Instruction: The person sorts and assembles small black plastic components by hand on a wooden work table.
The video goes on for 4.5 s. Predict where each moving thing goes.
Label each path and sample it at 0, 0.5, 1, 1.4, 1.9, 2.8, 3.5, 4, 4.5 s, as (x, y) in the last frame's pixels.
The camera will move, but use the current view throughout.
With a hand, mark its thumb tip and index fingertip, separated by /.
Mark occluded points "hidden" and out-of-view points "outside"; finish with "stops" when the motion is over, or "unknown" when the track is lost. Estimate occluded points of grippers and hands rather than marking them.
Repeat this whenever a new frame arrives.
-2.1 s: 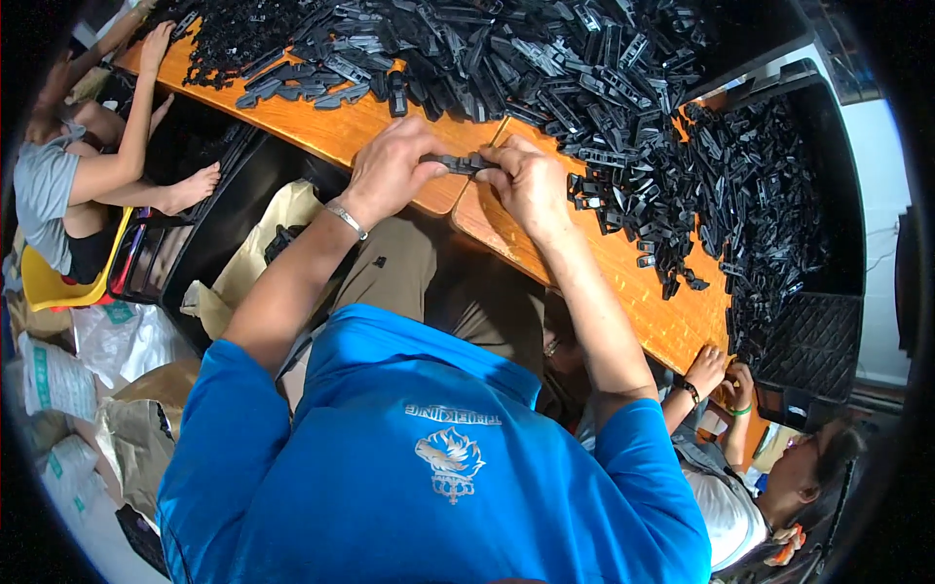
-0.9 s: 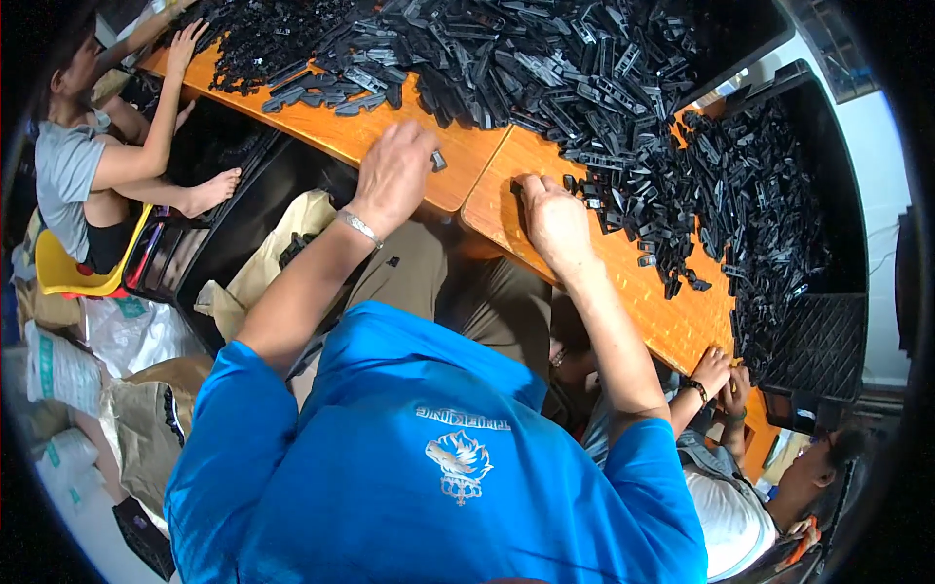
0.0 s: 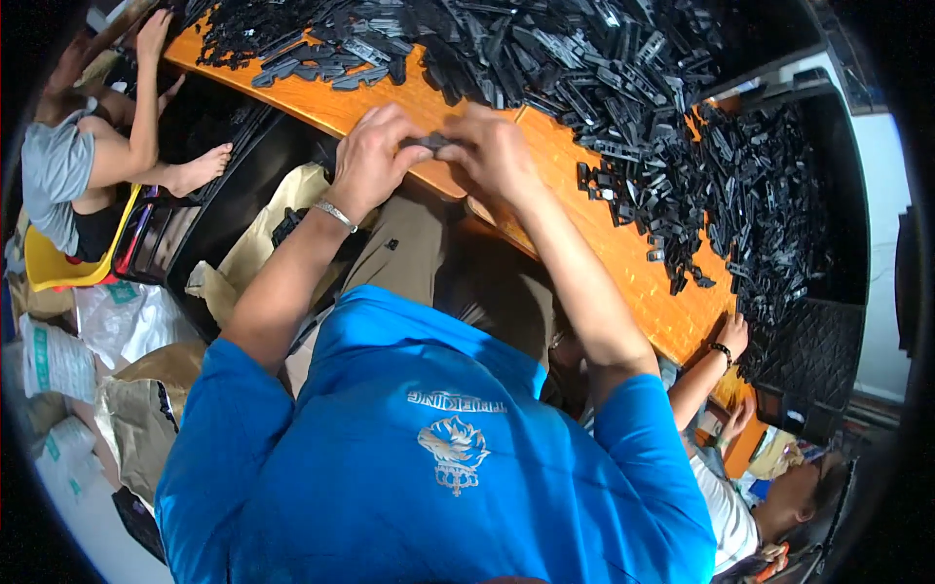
small black plastic insert: hidden hidden hidden hidden hidden (507, 157) (445, 132) hidden hidden
left hand: (418, 154)/(411, 140) (301, 229)/(295, 206) (336, 126)/(335, 107) (358, 88)/(364, 70) (422, 125)/(429, 117) (422, 133)/(420, 117) (418, 138)/(414, 125) (338, 162)/(346, 141) (387, 76)/(401, 66)
right hand: (443, 150)/(444, 130) (626, 528)/(588, 539) unknown

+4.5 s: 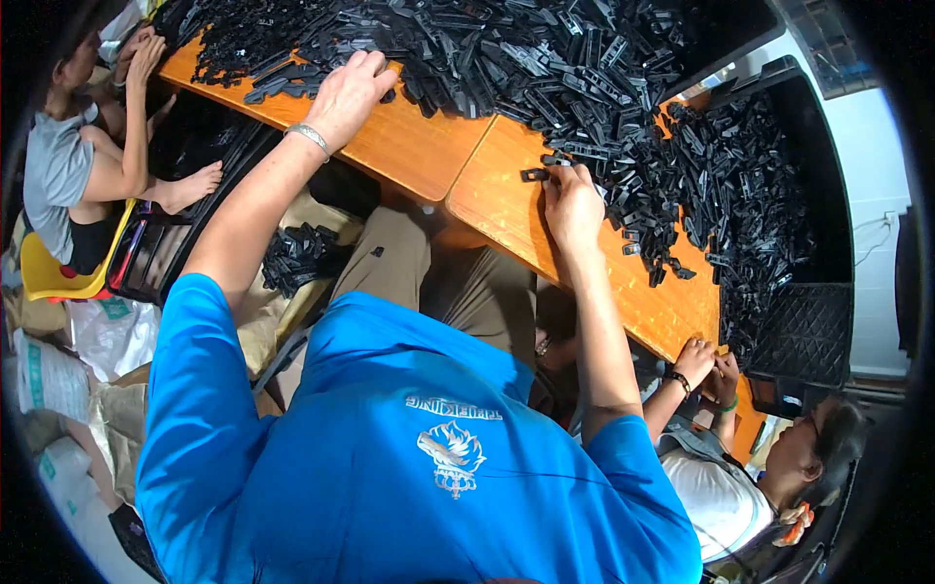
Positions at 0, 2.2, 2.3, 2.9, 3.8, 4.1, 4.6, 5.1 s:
long black plastic clip body: (386, 93) (383, 134) (381, 136) hidden hidden hidden hidden hidden
small black plastic insert: (535, 175) (398, 131) (396, 133) hidden hidden hidden hidden hidden
long black plastic clip body: hidden hidden hidden (362, 88) (404, 143) (407, 147) (421, 156) (408, 150)
small black plastic insert: hidden hidden hidden (552, 161) (486, 167) (489, 173) (449, 156) (424, 149)
left hand: (372, 90)/(384, 81) (384, 139)/(379, 130) (379, 143)/(375, 133) (343, 87)/(356, 78) (386, 123)/(395, 113) (393, 147)/(421, 136) (419, 165)/(419, 148) (411, 160)/(406, 145)
right hand: (548, 184)/(552, 172) (405, 143)/(402, 127) (404, 148)/(400, 131) (564, 174)/(563, 156) (518, 169)/(516, 160) (505, 181)/(486, 162) (454, 170)/(457, 155) (432, 157)/(428, 140)

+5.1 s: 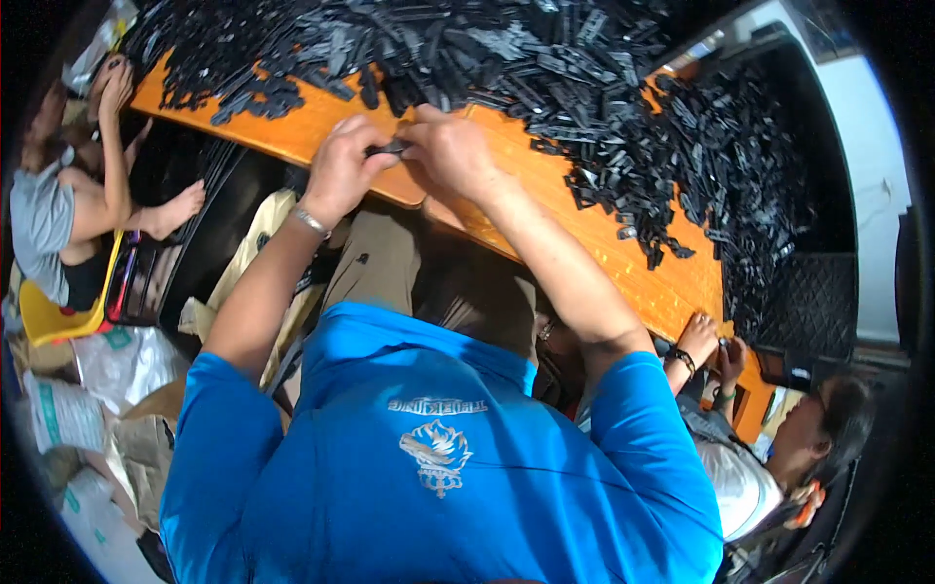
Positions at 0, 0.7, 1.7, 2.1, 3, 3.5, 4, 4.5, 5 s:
long black plastic clip body: (368, 88) (371, 91) (367, 135) (373, 144) (363, 144) (366, 145) (323, 188) hidden hidden
small black plastic insert: hidden (574, 185) (523, 145) (461, 144) (387, 203) (398, 135) (340, 187) hidden hidden
long black plastic clip body: hidden hidden (318, 91) (318, 91) (318, 91) (318, 91) (318, 91) (331, 98) (377, 150)
small black plastic insert: hidden hidden hidden hidden (514, 161) (514, 161) (514, 161) (514, 151) (460, 162)
left hand: (388, 160)/(382, 145) (352, 109)/(367, 85) (369, 137)/(367, 114) (373, 145)/(371, 131) (390, 211)/(389, 147) (360, 155)/(356, 138) (303, 192)/(308, 172) (322, 107)/(335, 91) (363, 159)/(366, 145)
right hand: (411, 155)/(404, 137) (575, 193)/(584, 179) (526, 160)/(536, 144) (464, 150)/(469, 135) (401, 213)/(383, 193) (408, 143)/(410, 125) (406, 168)/(407, 155) (522, 167)/(522, 153) (471, 173)/(469, 158)

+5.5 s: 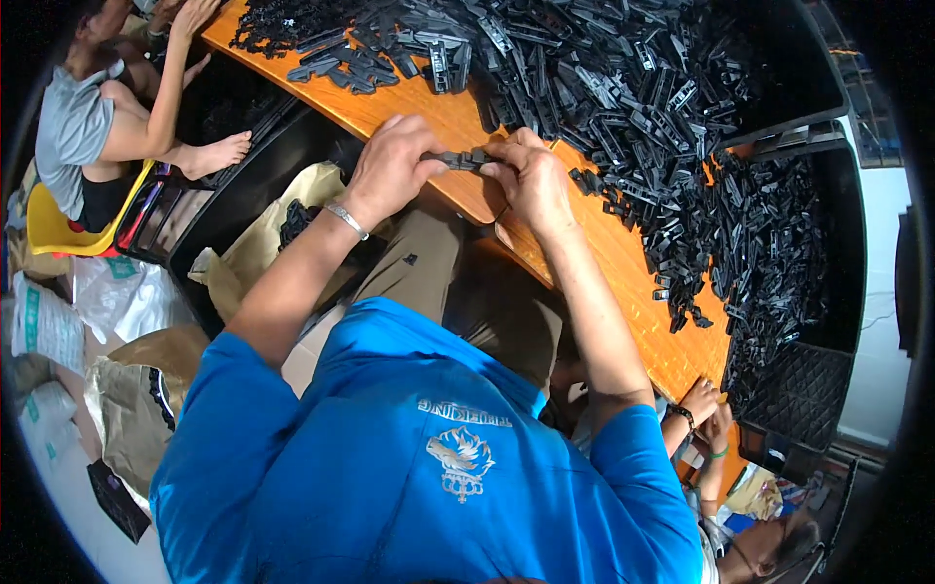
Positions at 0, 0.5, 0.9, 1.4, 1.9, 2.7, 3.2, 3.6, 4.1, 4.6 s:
long black plastic clip body: hidden hidden hidden (438, 81) (436, 102) (439, 149) (435, 157) (387, 178) hidden hidden
small black plastic insert: hidden hidden (582, 176) (574, 190) (561, 198) (533, 183) (463, 160) (400, 183) hidden hidden
small black plastic insert: hidden hidden hidden hidden hidden hidden hidden hidden (593, 178) (482, 178)
left hand: (438, 166)/(435, 153) (336, 162)/(351, 142) (423, 77)/(447, 62) (421, 77)/(432, 72) (420, 95)/(424, 91) (423, 142)/(435, 129) (426, 165)/(419, 150) (364, 182)/(361, 165) (352, 98)/(359, 74) (370, 113)/(376, 92)
right hand: (485, 169)/(484, 150) (541, 182)/(547, 170) (588, 188)/(589, 167) (578, 200)/(580, 189) (564, 201)/(569, 191) (528, 197)/(540, 184) (465, 170)/(469, 153) (473, 184)/(474, 170) (587, 183)/(597, 176) (485, 184)/(494, 170)

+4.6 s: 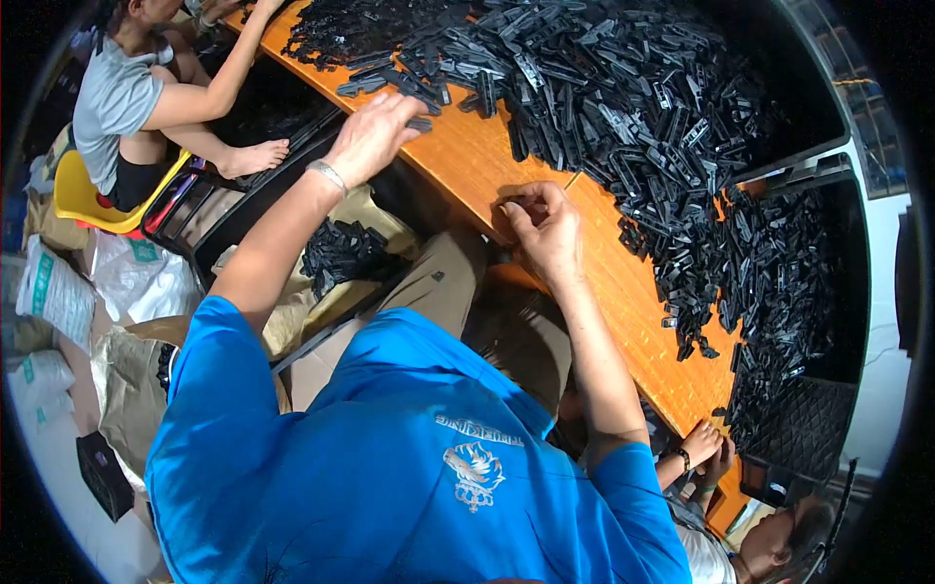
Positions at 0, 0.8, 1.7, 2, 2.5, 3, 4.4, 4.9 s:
long black plastic clip body: (416, 124) (438, 146) hidden hidden hidden hidden hidden hidden
small black plastic insert: (510, 204) (466, 151) hidden hidden hidden hidden hidden hidden
long black plastic clip body: hidden hidden hidden (428, 105) (440, 122) (456, 154) (470, 169) (399, 198)
small black plastic insert: hidden hidden hidden (627, 246) (572, 241) (484, 157) (494, 173) hidden
left hand: (411, 135)/(418, 117) (429, 153)/(428, 138) (344, 184)/(352, 162) (410, 122)/(414, 103) (432, 129)/(435, 116) (454, 161)/(452, 147) (467, 175)/(463, 165) (391, 167)/(398, 150)
right hand: (512, 210)/(521, 198) (470, 165)/(474, 149) (599, 231)/(603, 219) (627, 251)/(633, 240) (572, 251)/(574, 230) (494, 167)/(494, 149) (502, 183)/(508, 166) (563, 210)/(571, 200)

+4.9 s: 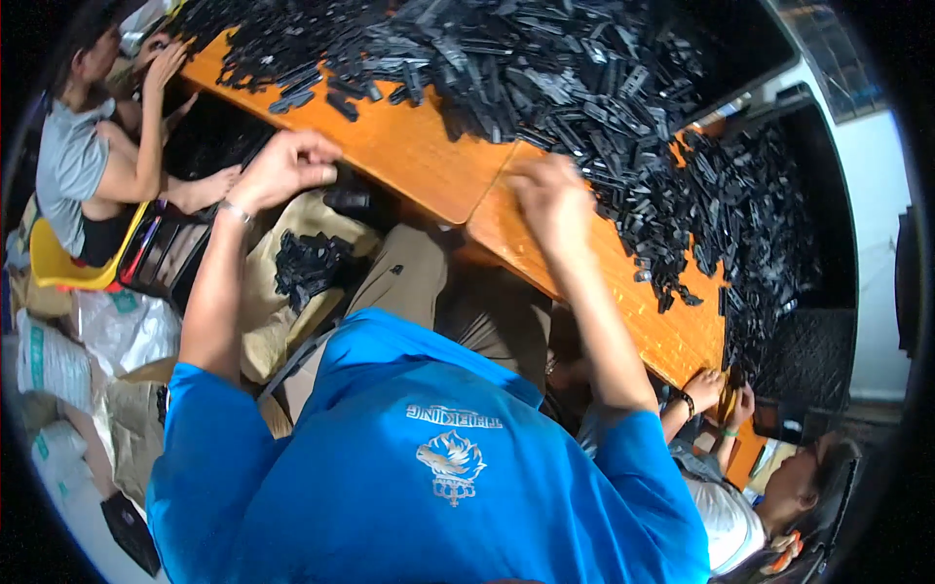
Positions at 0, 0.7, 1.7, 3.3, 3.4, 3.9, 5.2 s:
long black plastic clip body: (342, 107) (361, 116) (363, 139) hidden hidden hidden hidden
small black plastic insert: (557, 188) (546, 198) (397, 138) hidden hidden hidden hidden
long black plastic clip body: hidden hidden hidden (411, 137) (436, 155) (444, 170) (427, 173)
small black plastic insert: hidden hidden hidden (567, 198) (553, 196) (520, 198) (443, 176)
left hand: (335, 172)/(339, 154) (363, 125)/(356, 114) (368, 150)/(365, 138) (412, 139)/(406, 118) (439, 158)/(432, 121) (440, 182)/(444, 165) (410, 179)/(411, 167)
right hand: (511, 183)/(518, 172) (544, 201)/(542, 189) (403, 148)/(402, 133) (574, 209)/(578, 193) (561, 210)/(567, 193) (521, 208)/(523, 191) (448, 190)/(448, 172)

